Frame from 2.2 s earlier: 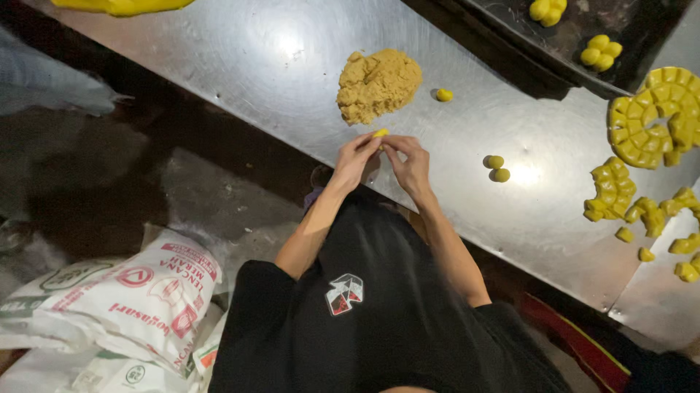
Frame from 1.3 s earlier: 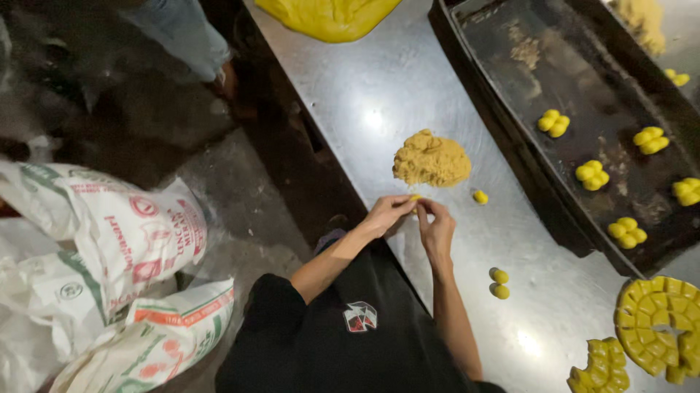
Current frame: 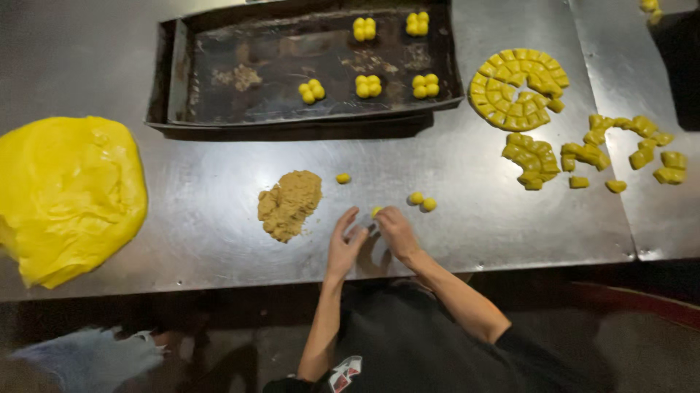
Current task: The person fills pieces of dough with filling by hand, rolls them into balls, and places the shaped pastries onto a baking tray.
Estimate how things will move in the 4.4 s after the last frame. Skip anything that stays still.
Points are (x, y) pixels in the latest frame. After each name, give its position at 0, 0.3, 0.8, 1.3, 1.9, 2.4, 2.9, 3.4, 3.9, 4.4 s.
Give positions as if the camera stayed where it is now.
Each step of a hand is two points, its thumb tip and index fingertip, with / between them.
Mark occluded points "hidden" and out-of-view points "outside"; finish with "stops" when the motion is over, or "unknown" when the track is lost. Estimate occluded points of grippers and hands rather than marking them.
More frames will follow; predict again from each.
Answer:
yellow dough ball: (377, 212) (381, 229) hidden hidden (433, 207) (442, 201) stops
yellow dough ball: (342, 178) (342, 178) (342, 178) (352, 165) (369, 204) (337, 236) (290, 259) (303, 229) (366, 200) (394, 197)
pinch of tan filling: hidden hidden hidden hidden hidden hidden hidden (301, 213) (360, 197) hidden
left hand: (365, 231)/(356, 210) (349, 238)/(346, 228) (343, 204)/(338, 194) (358, 159)/(346, 150) (361, 205)/(364, 196) (326, 243)/(329, 239) (272, 266)/(274, 262) (285, 237)/(287, 232) (348, 200)/(356, 197) (387, 199)/(383, 186)
right hand: (380, 226)/(376, 217) (386, 223)/(385, 217) (374, 219)/(372, 213) (403, 218)/(405, 214) (415, 204)/(425, 192) (325, 231)/(323, 228) (291, 228)/(276, 218) (305, 211)/(303, 209) (371, 203)/(367, 189) (399, 194)/(397, 184)

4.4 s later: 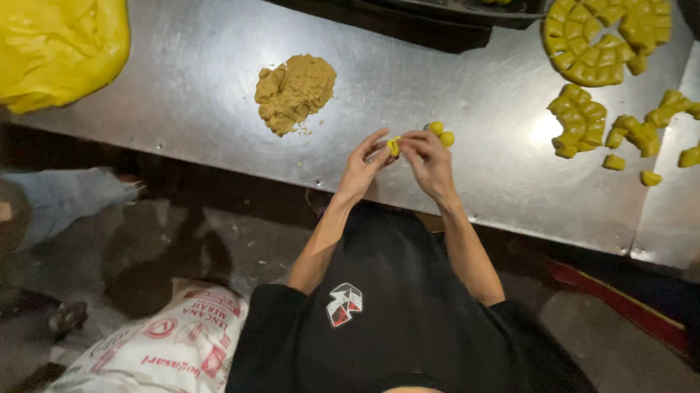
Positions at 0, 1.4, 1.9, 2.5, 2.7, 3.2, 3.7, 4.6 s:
yellow dough ball: (441, 163) (441, 163) (441, 163) (441, 163) (431, 158) (429, 158) (419, 158) hidden
yellow dough ball: (394, 146) hidden hidden (445, 150) (444, 149) (439, 148) (417, 145) hidden
yellow dough ball: (435, 129) (435, 129) (435, 129) (435, 129) (430, 142) (424, 144) (412, 143) hidden
yellow dough ball: (446, 139) (446, 139) (446, 139) (446, 139) (440, 151) (433, 150) (421, 148) outside
left hand: (386, 152)/(386, 135) (334, 154)/(335, 147) (382, 164)/(383, 155) (436, 158)/(439, 132) (430, 155)/(434, 134) (424, 159)/(440, 138) (410, 169)/(413, 133) outside
right hand: (401, 151)/(402, 140) (395, 174)/(396, 167) (415, 153)/(419, 150) (449, 187)/(463, 177) (440, 163)/(456, 157) (434, 165)/(444, 141) (416, 172)/(434, 140) (414, 175)/(419, 166)

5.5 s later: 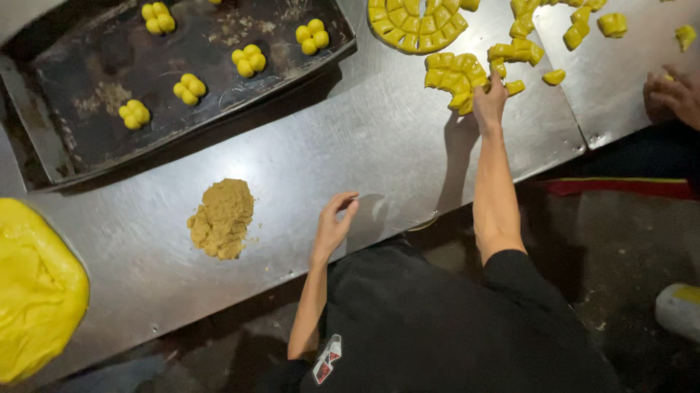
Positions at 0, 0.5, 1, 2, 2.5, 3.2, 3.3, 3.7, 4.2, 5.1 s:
small yellow dough piece: hidden (423, 132) (341, 161) (298, 218) (270, 259) (199, 299) (192, 296) (191, 255) (201, 252) (209, 276)
small yellow dough piece: hidden (421, 139) (284, 199) stops
small yellow dough piece: hidden (419, 120) (324, 150) (315, 209) (297, 187) stops
small yellow dough piece: hidden (414, 131) (295, 189) (262, 187) stops
small yellow dough piece: hidden (426, 116) (339, 148) (305, 171) stops
small yellow dough piece: hidden (434, 117) (352, 146) (327, 163) stops
left hand: (356, 203)/(356, 195) (370, 195)/(364, 179) (288, 197)/(280, 193) (308, 213)/(303, 202) (281, 254)/(275, 242) (216, 289)/(218, 285) (211, 285)/(212, 280) (205, 250)/(214, 240) (213, 246)/(221, 232) (220, 267)/(221, 254)
right hand: (479, 83)/(488, 69) (416, 124)/(415, 121) (344, 150)/(351, 137) (331, 201)/(330, 179) (290, 237)/(280, 222) (206, 241)/(196, 243) (208, 239)/(199, 239) (200, 235)/(196, 230) (223, 248)/(206, 233) (228, 263)/(224, 258)

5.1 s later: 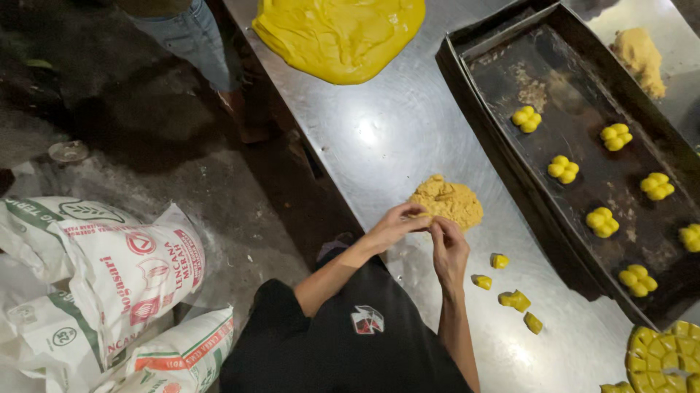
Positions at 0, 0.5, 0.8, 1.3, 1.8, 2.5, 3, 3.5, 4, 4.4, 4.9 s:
small yellow dough piece: (428, 218) (447, 278) (458, 310) hidden hidden (506, 307) stops
small yellow dough piece: (482, 282) (482, 282) (482, 282) (482, 282) (472, 253) (450, 247) (397, 206) (432, 215) (449, 250) (485, 294) (503, 325)
left hand: (424, 218)/(428, 212) (450, 285)/(460, 271) (442, 247)/(447, 241) (440, 248)/(443, 242) (474, 254)/(478, 245) (445, 253)/(449, 244) (396, 210)/(395, 204) (433, 221)/(434, 220) (446, 248)/(451, 246) (481, 293)/(491, 286) (505, 315)/(507, 319)
right hand: (432, 229)/(434, 222) (471, 302)/(476, 298) (468, 315)/(475, 312) (448, 292)/(453, 286) (468, 298)/(473, 295) (454, 253)/(458, 243) (436, 209)/(432, 195) (456, 231)/(457, 223) (460, 273)/(469, 257) (493, 303)/(505, 296) (520, 339)/(525, 333)

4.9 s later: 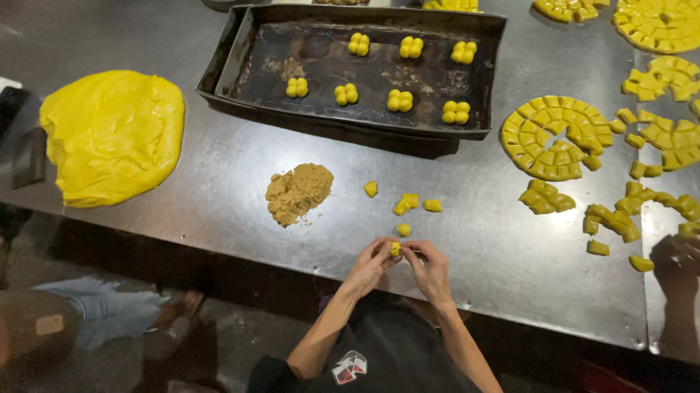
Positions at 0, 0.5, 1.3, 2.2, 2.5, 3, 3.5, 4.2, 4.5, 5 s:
small yellow dough piece: (395, 250) (381, 229) hidden (406, 260) (411, 233) (426, 223) stops
small yellow dough piece: (401, 207) (401, 207) (401, 207) (404, 203) (397, 209) (312, 235) (263, 233) (325, 207) (355, 208) (352, 218)
left hand: (386, 243)/(396, 242) (358, 244)/(355, 229) (327, 231)/(330, 227) (399, 200)/(402, 186) (395, 212)/(393, 205) (314, 240)/(315, 236) (258, 234)/(260, 234) (324, 205)/(332, 206) (348, 207)/(354, 208) (349, 222)/(352, 213)
right hand: (404, 249)/(404, 241) (383, 241)/(379, 232) (387, 236)/(389, 232) (402, 262)/(406, 247) (400, 233)/(409, 219) (315, 226)/(315, 221) (275, 205)/(272, 196) (324, 209)/(319, 201) (357, 216)/(358, 199) (360, 224)/(356, 213)

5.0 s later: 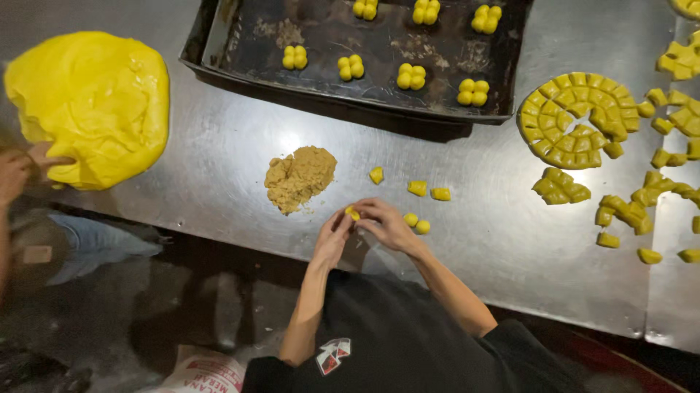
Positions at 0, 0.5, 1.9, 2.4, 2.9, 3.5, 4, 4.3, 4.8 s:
small yellow dough piece: (352, 213) (380, 209) hidden hidden hidden (409, 219) stops
small yellow dough piece: (376, 175) (376, 175) (376, 175) (376, 175) (394, 197) (266, 230) (259, 205) (301, 196) (336, 190)
pinch of tan filling: hidden hidden hidden hidden hidden hidden hidden (308, 187) (336, 189)
left hand: (349, 217)/(352, 206) (372, 214)/(376, 203) (327, 207)/(329, 201) (394, 165)/(392, 158) (391, 201)/(388, 189) (263, 231)/(266, 229) (254, 208)/(260, 205) (291, 196)/(302, 194) (327, 192)/(338, 185)
right hand: (361, 224)/(358, 212) (388, 209)/(392, 200) (389, 215)/(389, 207) (391, 215)/(395, 207) (409, 218)/(421, 206) (293, 194)/(284, 176) (294, 186)/(293, 184) (314, 190)/(311, 185) (347, 197)/(345, 186)

